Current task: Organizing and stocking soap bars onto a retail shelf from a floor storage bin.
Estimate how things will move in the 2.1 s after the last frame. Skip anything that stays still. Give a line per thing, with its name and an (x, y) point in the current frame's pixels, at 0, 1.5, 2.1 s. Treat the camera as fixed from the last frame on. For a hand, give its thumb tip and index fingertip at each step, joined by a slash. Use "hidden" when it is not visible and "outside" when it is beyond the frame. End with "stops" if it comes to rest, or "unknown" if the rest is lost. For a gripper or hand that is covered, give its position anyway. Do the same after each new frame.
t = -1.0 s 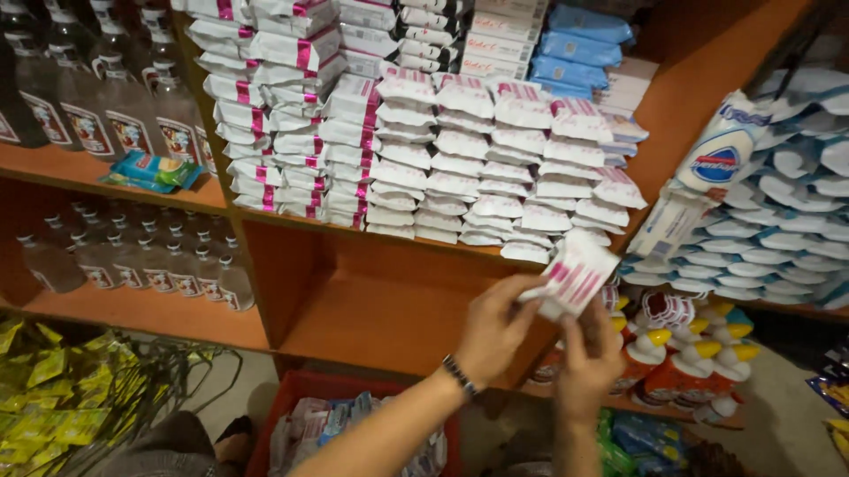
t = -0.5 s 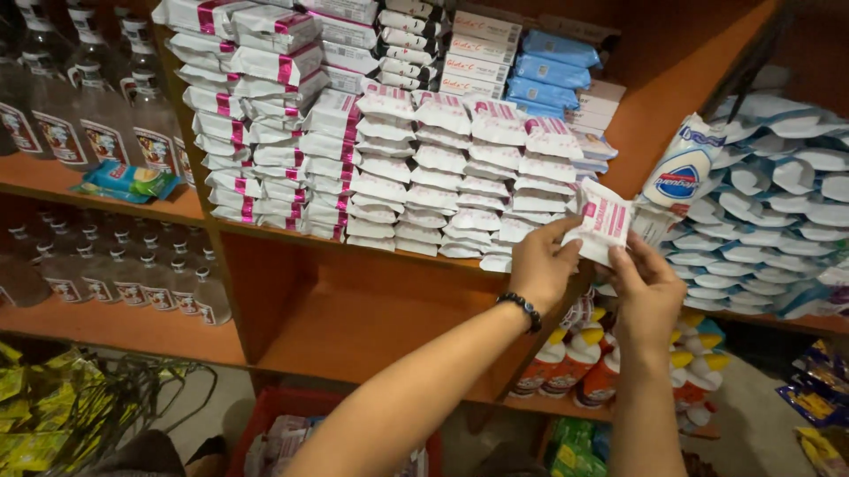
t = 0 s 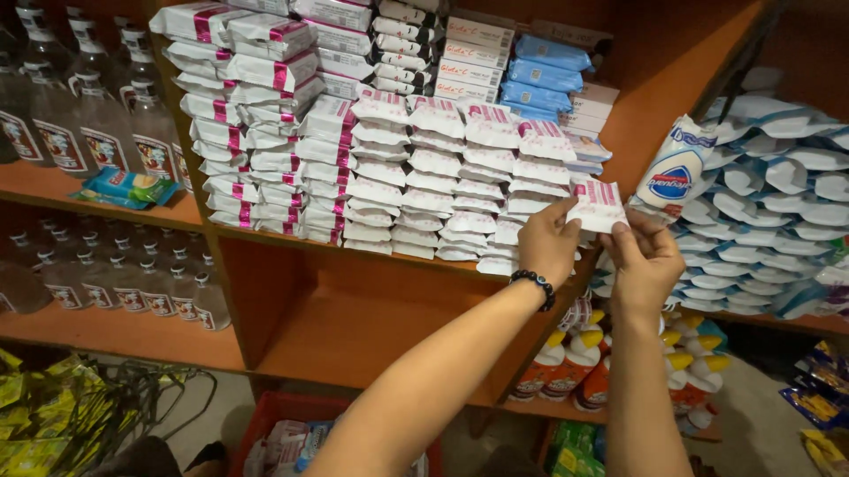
left hand: (578, 221)/(574, 199) (474, 329)/(479, 309) outside/(334, 476)
right hand: (620, 225)/(626, 218) (551, 328)/(557, 315) (438, 458)/(433, 461)

